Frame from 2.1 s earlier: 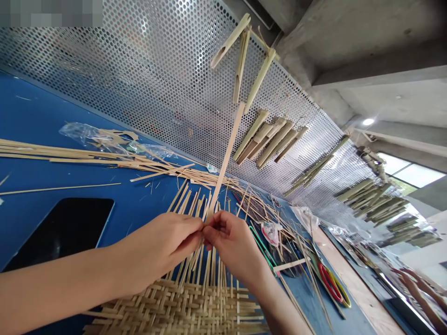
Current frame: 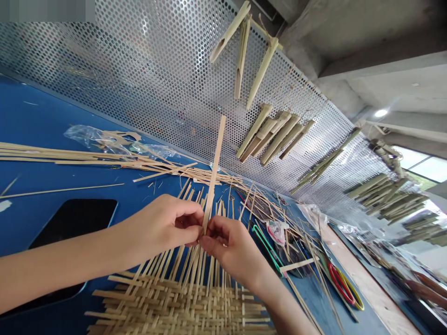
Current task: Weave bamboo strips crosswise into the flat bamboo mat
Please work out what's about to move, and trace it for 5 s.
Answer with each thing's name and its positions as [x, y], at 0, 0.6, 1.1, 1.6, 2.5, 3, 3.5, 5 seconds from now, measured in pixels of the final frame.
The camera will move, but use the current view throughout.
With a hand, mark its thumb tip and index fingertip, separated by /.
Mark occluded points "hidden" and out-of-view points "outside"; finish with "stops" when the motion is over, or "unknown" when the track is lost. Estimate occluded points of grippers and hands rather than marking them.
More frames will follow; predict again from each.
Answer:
wide flat bamboo strip: [210, 197] [206, 209] [205, 214] [207, 213] [205, 211] [204, 218] [204, 213] [201, 230]
left hand: [201, 231]/[197, 242] [203, 226]/[196, 239] [204, 227]/[202, 235] [204, 229]/[200, 236] [205, 219]/[207, 225] [202, 224]/[200, 235] [202, 224]/[198, 233] [206, 216]/[203, 225]
right hand: [196, 242]/[206, 245] [199, 248]/[204, 249] [196, 239]/[204, 251] [200, 238]/[209, 259] [198, 228]/[199, 257] [196, 238]/[202, 271] [201, 222]/[200, 248] [204, 226]/[195, 251]

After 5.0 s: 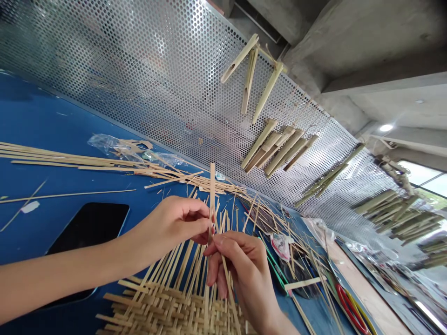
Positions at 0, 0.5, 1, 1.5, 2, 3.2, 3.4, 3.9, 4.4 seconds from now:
wide flat bamboo strip: [211, 237] [211, 242] [211, 246] [210, 248] [212, 254] [210, 244] [208, 220] [182, 222] [188, 226]
thin split bamboo strip: [229, 287] [224, 284] [229, 286] [222, 279] [227, 280] [223, 270] [246, 233] [240, 216] [241, 214]
left hand: [216, 224]/[213, 233] [216, 220]/[213, 229] [216, 223]/[215, 235] [216, 223]/[214, 235] [217, 223]/[217, 235] [217, 210]/[213, 210] [203, 185]/[201, 185] [188, 179]/[186, 182] [223, 233]/[223, 232]
right hand: [215, 234]/[205, 258] [213, 230]/[202, 259] [214, 232]/[205, 264] [214, 228]/[204, 255] [216, 227]/[203, 250] [203, 227]/[208, 245] [246, 200]/[243, 206] [276, 192]/[274, 192] [254, 200]/[249, 204]

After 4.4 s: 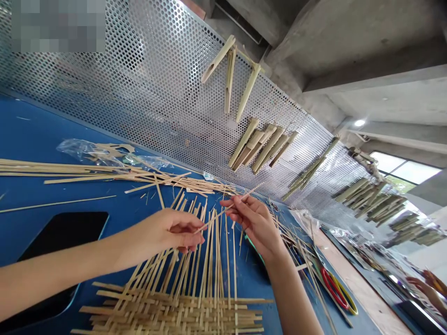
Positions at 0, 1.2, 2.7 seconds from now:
wide flat bamboo strip: [170, 228] [166, 216] [169, 222]
thin split bamboo strip: [223, 211] [209, 200] [177, 287]
left hand: [205, 231]/[207, 231] [163, 195]/[166, 201] [171, 221]/[174, 229]
right hand: [235, 196]/[231, 201] [250, 206]/[250, 204] [222, 287]/[224, 274]

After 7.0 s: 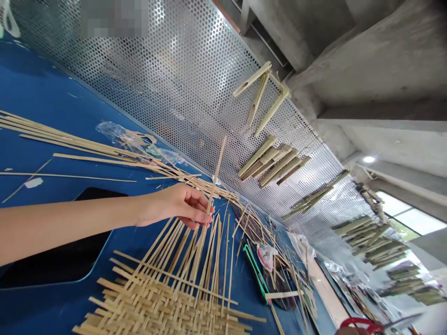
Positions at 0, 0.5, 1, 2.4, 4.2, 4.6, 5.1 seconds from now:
wide flat bamboo strip: [208, 207] [214, 210] [205, 238] [157, 82] [173, 111] [174, 113] [176, 123]
scissors with red and yellow handles: [330, 290] [328, 226] [265, 220] [226, 216] [220, 219] stops
left hand: [212, 220]/[210, 216] [213, 233]/[209, 230] [208, 248]/[202, 247] [194, 136]/[186, 136] [197, 149]/[188, 150] [197, 150]/[188, 151] [194, 151]/[187, 151]

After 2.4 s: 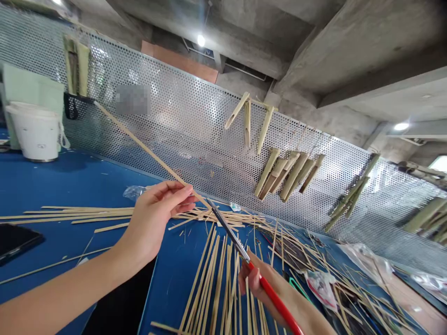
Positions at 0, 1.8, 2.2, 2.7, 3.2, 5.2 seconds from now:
wide flat bamboo strip: [158, 160] [176, 173] [177, 174] [181, 181] [187, 191] [198, 200]
scissors with red and yellow handles: [248, 263] [242, 268] [241, 269] [239, 269] [238, 269] [229, 273]
left hand: [197, 189]/[191, 190] [203, 198]/[196, 199] [203, 199]/[197, 200] [201, 200]/[196, 200] [201, 201]/[197, 202] [211, 223]/[208, 233]

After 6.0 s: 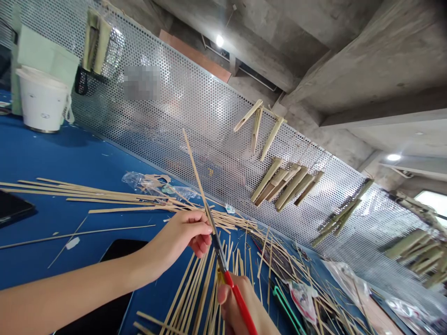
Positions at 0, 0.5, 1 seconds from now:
left hand: [216, 227]/[209, 236] [221, 244]/[214, 253] [221, 245]/[214, 255]
right hand: [209, 272]/[218, 303] [218, 278]/[217, 304] [226, 277]/[220, 303]

